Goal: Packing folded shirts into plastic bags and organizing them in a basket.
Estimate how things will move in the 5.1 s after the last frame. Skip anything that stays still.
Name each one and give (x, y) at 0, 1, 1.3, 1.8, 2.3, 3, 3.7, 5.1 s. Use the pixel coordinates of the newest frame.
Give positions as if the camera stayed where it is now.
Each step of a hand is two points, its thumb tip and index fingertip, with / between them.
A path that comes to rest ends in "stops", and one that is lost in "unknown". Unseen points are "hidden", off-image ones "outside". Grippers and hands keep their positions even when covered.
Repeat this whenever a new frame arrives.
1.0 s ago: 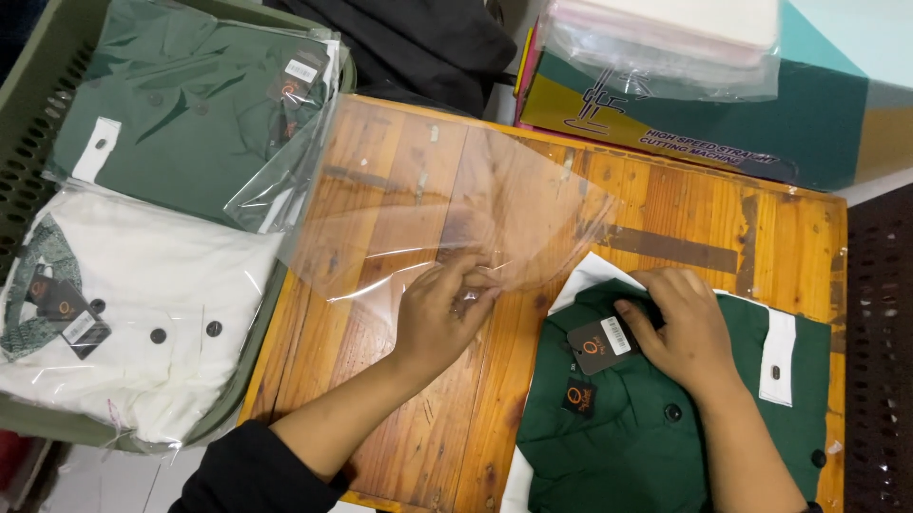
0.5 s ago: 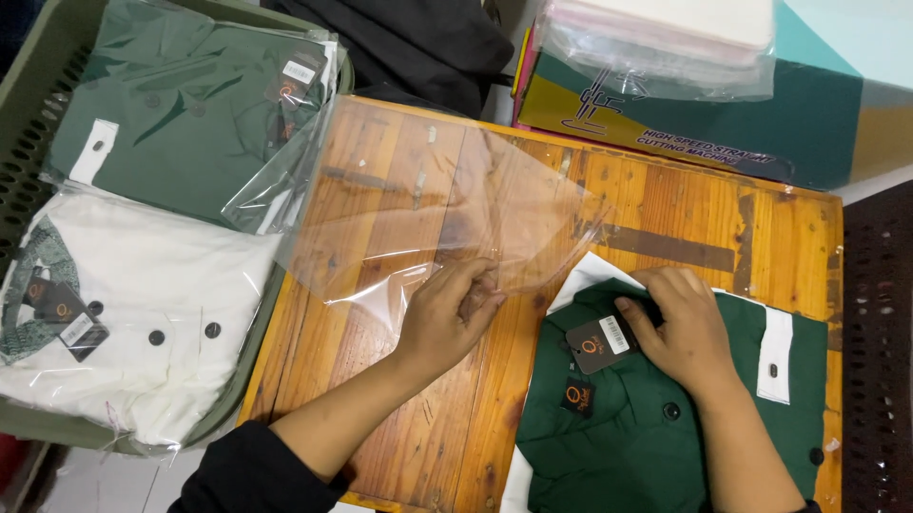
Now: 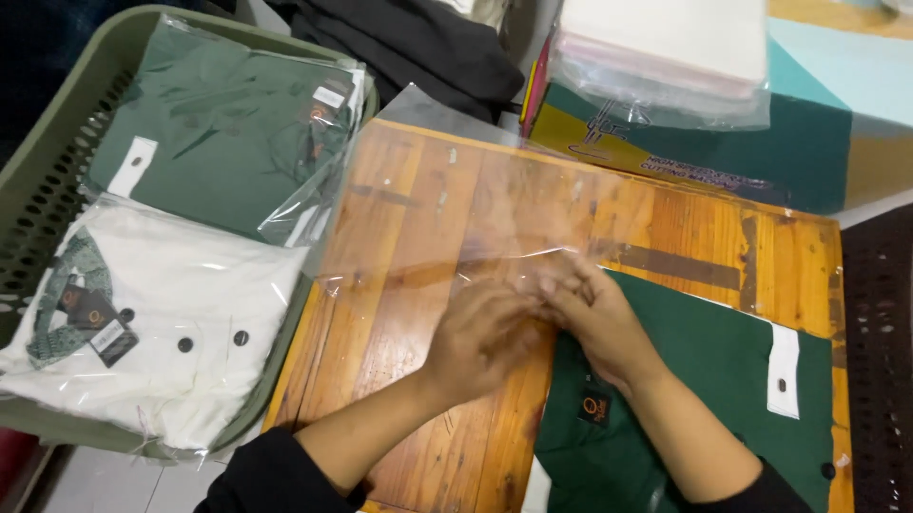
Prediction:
clear plastic bag: (442, 202) (385, 151) (434, 196) (418, 200) (484, 200) (499, 234) (441, 243) (492, 213)
folded dark green shirt with tags: (682, 410) (682, 410) (682, 410) (677, 403) (661, 401) (641, 375) (648, 368) (622, 388)
left hand: (532, 331)/(536, 299) (406, 221)/(389, 186) (418, 238)/(406, 194) (506, 332)/(511, 268) (514, 309)/(536, 274) (481, 289)/(474, 217) (446, 250)/(451, 203) (511, 298)/(541, 263)
right hand: (546, 287)/(547, 243) (507, 262)/(492, 263) (566, 224)/(560, 219) (644, 292)/(641, 264) (604, 303)/(589, 298) (609, 282)/(628, 265) (536, 446)/(515, 420) (577, 270)/(581, 254)

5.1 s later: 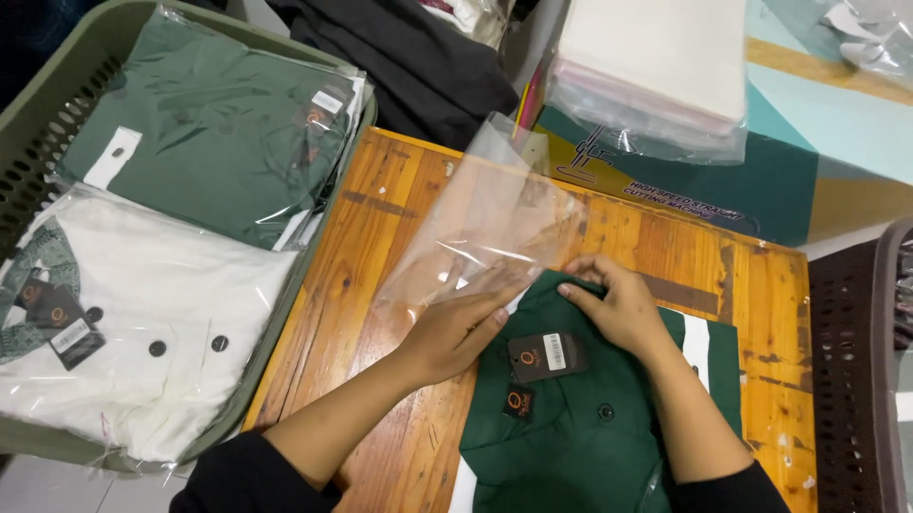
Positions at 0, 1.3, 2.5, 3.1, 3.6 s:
clear plastic bag: (488, 228) (467, 238) (452, 236) (465, 236) (474, 220)
folded dark green shirt with tags: (606, 406) (601, 375) (609, 375) stops
left hand: (504, 313)/(534, 280) (412, 248)/(377, 189) (424, 272)/(445, 254) (456, 358)/(479, 309) (477, 338)/(502, 295)
right hand: (565, 288)/(569, 272) (485, 448)/(473, 418) (472, 456)/(478, 421) (474, 450)/(476, 422) (618, 265)/(634, 246)

